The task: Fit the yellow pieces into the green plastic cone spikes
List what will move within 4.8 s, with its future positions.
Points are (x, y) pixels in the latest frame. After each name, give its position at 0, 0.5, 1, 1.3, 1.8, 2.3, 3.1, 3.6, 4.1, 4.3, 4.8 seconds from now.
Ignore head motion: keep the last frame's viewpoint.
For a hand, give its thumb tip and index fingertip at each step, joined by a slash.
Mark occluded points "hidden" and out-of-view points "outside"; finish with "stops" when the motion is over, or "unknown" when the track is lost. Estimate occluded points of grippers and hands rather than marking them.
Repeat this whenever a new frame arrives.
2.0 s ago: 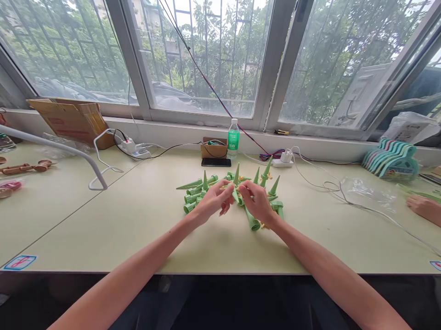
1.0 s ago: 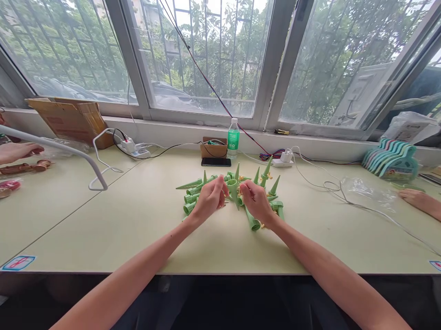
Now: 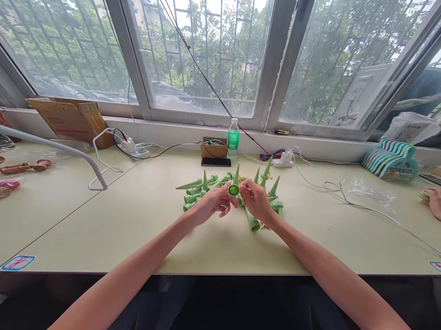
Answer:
left hand: (232, 182)/(237, 204) (235, 189)/(231, 200) (238, 194)/(232, 202) (238, 196)/(238, 196) (233, 188)/(232, 197) (233, 181)/(234, 192) (236, 187)/(234, 195) (239, 193)/(234, 189) (240, 198)/(235, 188) (239, 199)/(236, 189) (225, 177)/(228, 195)

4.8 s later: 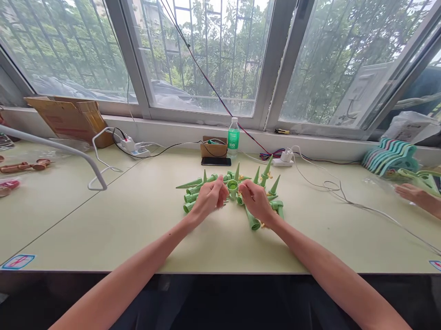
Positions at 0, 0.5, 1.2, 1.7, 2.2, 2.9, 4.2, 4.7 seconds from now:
green plastic cone spike: (232, 188) (232, 190) (229, 187) (231, 185) (233, 188) (238, 197) (233, 188) (233, 192)
left hand: (225, 176)/(228, 195) (232, 182)/(239, 206) (237, 189)/(231, 201) (236, 194)/(235, 198) (226, 180)/(228, 193) (236, 189)/(237, 190) (233, 184)/(231, 209) (233, 185)/(233, 203)

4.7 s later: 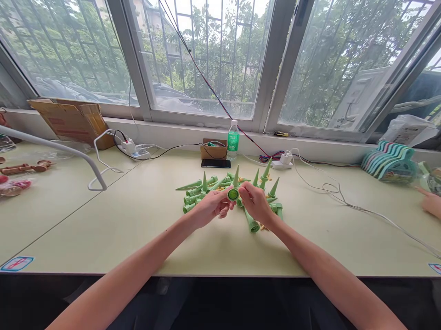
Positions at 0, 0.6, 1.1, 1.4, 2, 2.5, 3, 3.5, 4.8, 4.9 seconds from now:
left hand: (233, 187)/(233, 205) (237, 194)/(228, 203) (237, 196)/(233, 197) (223, 181)/(229, 191) (235, 188)/(235, 194) (238, 201)/(235, 190) (227, 184)/(230, 189) (232, 185)/(233, 210) (234, 189)/(225, 207) (235, 190)/(226, 207)

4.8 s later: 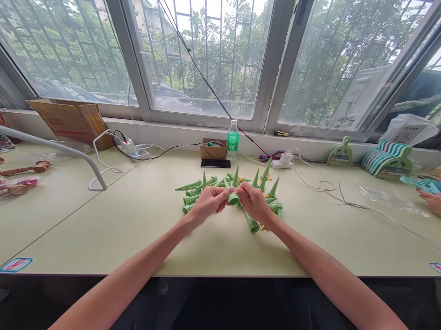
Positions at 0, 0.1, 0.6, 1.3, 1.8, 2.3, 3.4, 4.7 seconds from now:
green plastic cone spike: (232, 196) (232, 196) (230, 190) (233, 190) (231, 186) (232, 192) (234, 197) (233, 191)
left hand: (234, 189)/(225, 207) (235, 190)/(226, 207) (236, 194)/(220, 205) (236, 200)/(225, 208) (234, 193)/(231, 195) (230, 182)/(230, 189) (239, 198)/(234, 189) (225, 179)/(227, 201)

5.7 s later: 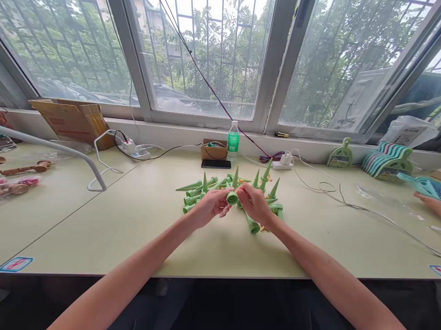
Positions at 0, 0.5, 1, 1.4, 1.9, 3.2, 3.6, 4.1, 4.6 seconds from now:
left hand: (233, 189)/(230, 202) (235, 195)/(226, 206) (239, 197)/(224, 206) (239, 198)/(228, 205) (237, 200)/(232, 204) (237, 193)/(234, 193) (238, 200)/(237, 189) (236, 192)/(235, 183) (235, 189)/(232, 188)

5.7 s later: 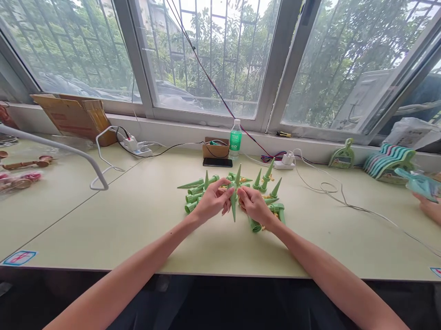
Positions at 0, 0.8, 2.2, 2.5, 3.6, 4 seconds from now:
green plastic cone spike: (234, 201) (233, 202) (226, 202) (226, 203) (232, 193) (234, 189)

